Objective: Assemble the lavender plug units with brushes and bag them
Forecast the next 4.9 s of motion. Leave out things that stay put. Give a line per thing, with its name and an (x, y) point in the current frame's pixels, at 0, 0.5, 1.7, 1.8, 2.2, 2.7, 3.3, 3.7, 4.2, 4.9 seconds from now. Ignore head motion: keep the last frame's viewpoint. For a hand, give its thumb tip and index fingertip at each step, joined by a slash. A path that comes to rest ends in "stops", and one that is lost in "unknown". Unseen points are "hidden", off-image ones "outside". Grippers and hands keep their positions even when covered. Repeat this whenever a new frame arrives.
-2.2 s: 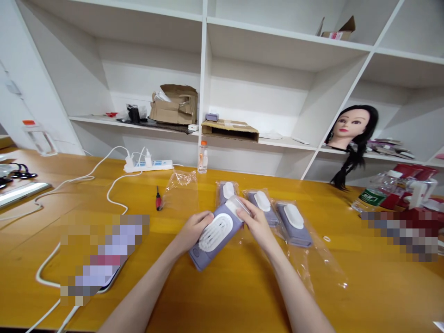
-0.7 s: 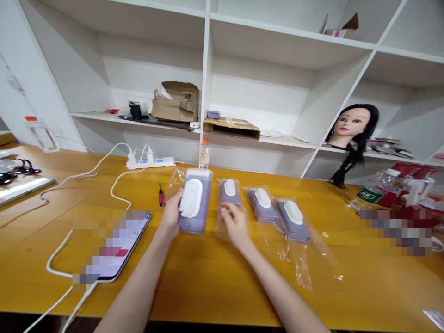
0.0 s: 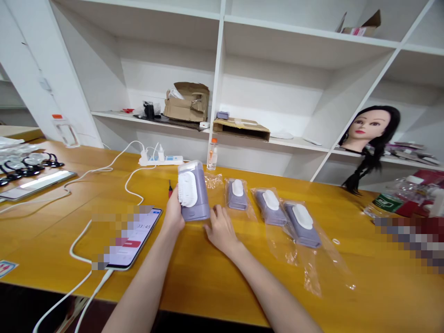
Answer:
lavender plug unit with white brush: (193, 191) hidden (187, 259) (185, 253) (193, 237) (195, 226) (204, 222) (206, 217) (213, 229) (208, 216)
clear plastic bag: (213, 187) (207, 186) (208, 197) (207, 196) (208, 192) (211, 188) (221, 174) (219, 176) (227, 183) (212, 193)
translucent end cap: (189, 166) hidden (208, 227) (202, 221) (203, 211) (204, 200) (215, 193) (213, 190) (218, 199) hidden
right hand: (208, 223)/(207, 213) (214, 217)/(211, 221) (210, 219)/(205, 218) (209, 217)/(203, 221) (213, 214)/(206, 216) (216, 207)/(209, 207) unknown

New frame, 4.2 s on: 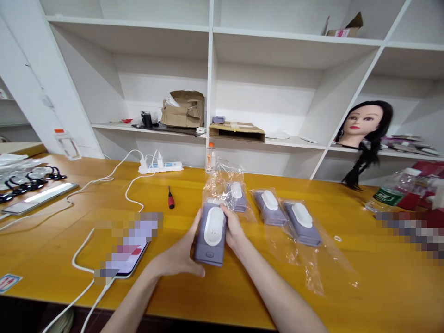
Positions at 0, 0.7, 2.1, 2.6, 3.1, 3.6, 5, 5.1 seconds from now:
lavender plug unit with white brush: (212, 232) (206, 219) (197, 204) (199, 197) stops
clear plastic bag: (223, 186) (209, 196) (201, 216) (199, 203) (195, 203) stops
left hand: (204, 271)/(202, 212) (206, 243)/(205, 208) (202, 215)/(189, 194) (204, 211)/(202, 192) (216, 211)/(216, 197) (217, 213)/(220, 205) (221, 216)/(223, 211) (222, 217)/(224, 212)
right hand: (220, 204)/(218, 206) (211, 210)/(203, 215) (222, 206)/(220, 212) (219, 216)/(217, 217) (217, 221)/(214, 220) (215, 223)/(213, 219) (248, 207)/(245, 206) (254, 208)/(250, 206)

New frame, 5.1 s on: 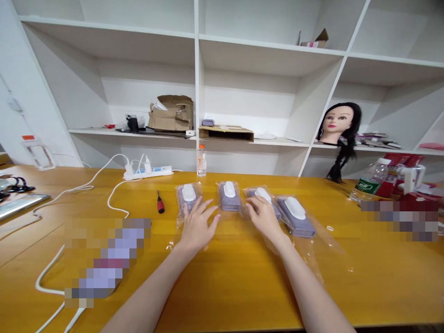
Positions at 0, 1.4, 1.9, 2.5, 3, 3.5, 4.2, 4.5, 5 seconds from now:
lavender plug unit with white brush: (188, 197) (188, 197) (188, 198) (189, 198) (193, 199) (198, 201) (192, 198) (189, 197) (192, 198)
clear plastic bag: (187, 204) (187, 204) (191, 206) (190, 205) (195, 207) (202, 211) stops
left hand: (216, 215)/(218, 210) (219, 216)/(221, 210) (191, 198)/(197, 190) (194, 205)/(193, 201) (186, 200)/(187, 200) (191, 198)/(194, 200) (189, 196)/(193, 195) (184, 195)/(189, 194) (186, 195)/(187, 189)
right hand: (248, 203)/(244, 202) (237, 224)/(232, 213) (222, 221)/(212, 214) (199, 232)/(198, 217) (204, 221)/(197, 217) (206, 210)/(202, 214) (214, 213)/(207, 215) (208, 241)/(204, 239) (206, 232)/(204, 229)

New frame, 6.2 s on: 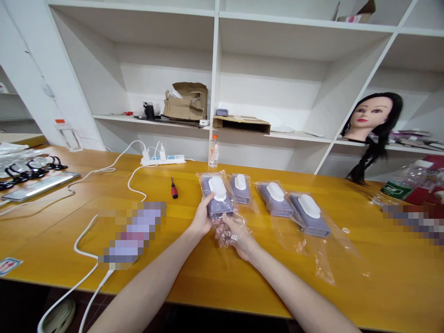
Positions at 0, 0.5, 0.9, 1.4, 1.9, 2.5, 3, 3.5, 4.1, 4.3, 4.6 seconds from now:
lavender plug unit with white brush: (218, 195) (211, 198) (215, 190) (227, 187) (227, 192) (230, 199) (254, 193) (250, 191) (235, 203) (225, 208) (220, 221)
clear plastic bag: (221, 208) (215, 210) (217, 203) (228, 203) (224, 203) (199, 188) (206, 193) (200, 189) (199, 179) stops
translucent end cap: hidden hidden hidden hidden hidden hidden (226, 191) (225, 188) (209, 205) (200, 204) (198, 203)
left hand: (215, 192)/(218, 192) (209, 191)/(213, 190) (212, 190)/(206, 180) (228, 197)/(226, 198) (223, 197)/(222, 201) (198, 191)/(196, 184) (200, 190)/(195, 186) (215, 206)/(212, 207) (204, 182)/(215, 189) (211, 188)/(215, 191) (198, 181)/(209, 186)
right hand: (222, 212)/(217, 223) (216, 222)/(215, 226) (227, 207)/(225, 209) (234, 204)/(236, 201) (235, 201)/(238, 202) (250, 199)/(259, 206) (284, 187)/(283, 191) (273, 190)/(275, 194) (257, 195)/(258, 202) (247, 206)/(245, 207) (239, 234)/(235, 230)

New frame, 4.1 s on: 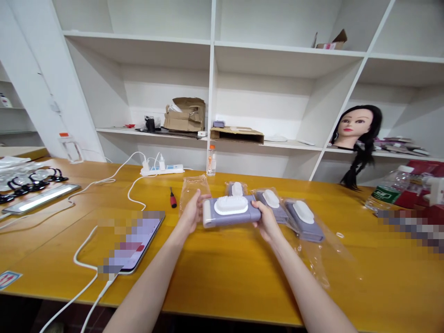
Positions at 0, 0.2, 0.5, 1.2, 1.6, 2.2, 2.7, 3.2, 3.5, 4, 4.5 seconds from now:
lavender plug unit with white brush: (231, 210) (222, 215) (216, 228) (211, 216) (210, 217) (210, 217) (215, 213) (222, 213) (230, 204) (218, 218) (217, 221)
translucent end cap: (207, 213) (198, 212) (195, 210) (200, 192) (199, 192) (201, 192) (203, 191) (207, 199) (214, 186) (202, 205) (203, 205)
left hand: (202, 190)/(212, 197) (208, 196)/(212, 199) (196, 189)/(206, 195) (188, 192)/(211, 192) (187, 192)/(211, 192) (189, 191)/(213, 194) (195, 191)/(204, 187) (199, 195)/(205, 199) (202, 210)/(205, 212) (201, 196)/(207, 201) (204, 200)/(207, 204)
right hand: (252, 201)/(252, 208) (242, 213)/(241, 214) (235, 240)/(232, 237) (219, 235)/(214, 238) (219, 239)/(218, 238) (217, 245)/(218, 242) (215, 245)/(224, 211) (227, 234)/(229, 215) (234, 219)/(233, 214) (229, 242)/(230, 215) (221, 242)/(229, 212)

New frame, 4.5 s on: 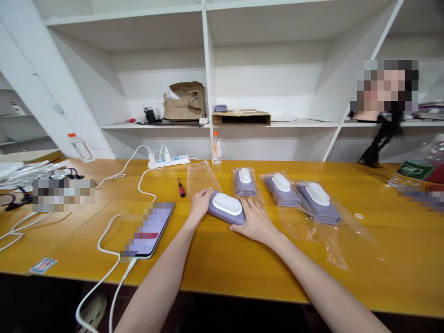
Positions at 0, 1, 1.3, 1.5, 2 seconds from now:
lavender plug unit with white brush: (226, 208) (229, 201) (234, 201) (234, 208) (235, 198)
translucent end cap: (210, 194) (211, 194) (213, 196) (214, 206) (214, 190)
left hand: (211, 188)/(214, 193) (198, 181)/(204, 185) (205, 184)/(204, 180) (207, 188)/(206, 184) (214, 184)/(219, 179)
right hand: (231, 228)/(237, 199) (240, 217)/(241, 193) (244, 219)/(244, 192) (246, 227)/(244, 200) (243, 218)/(248, 187)

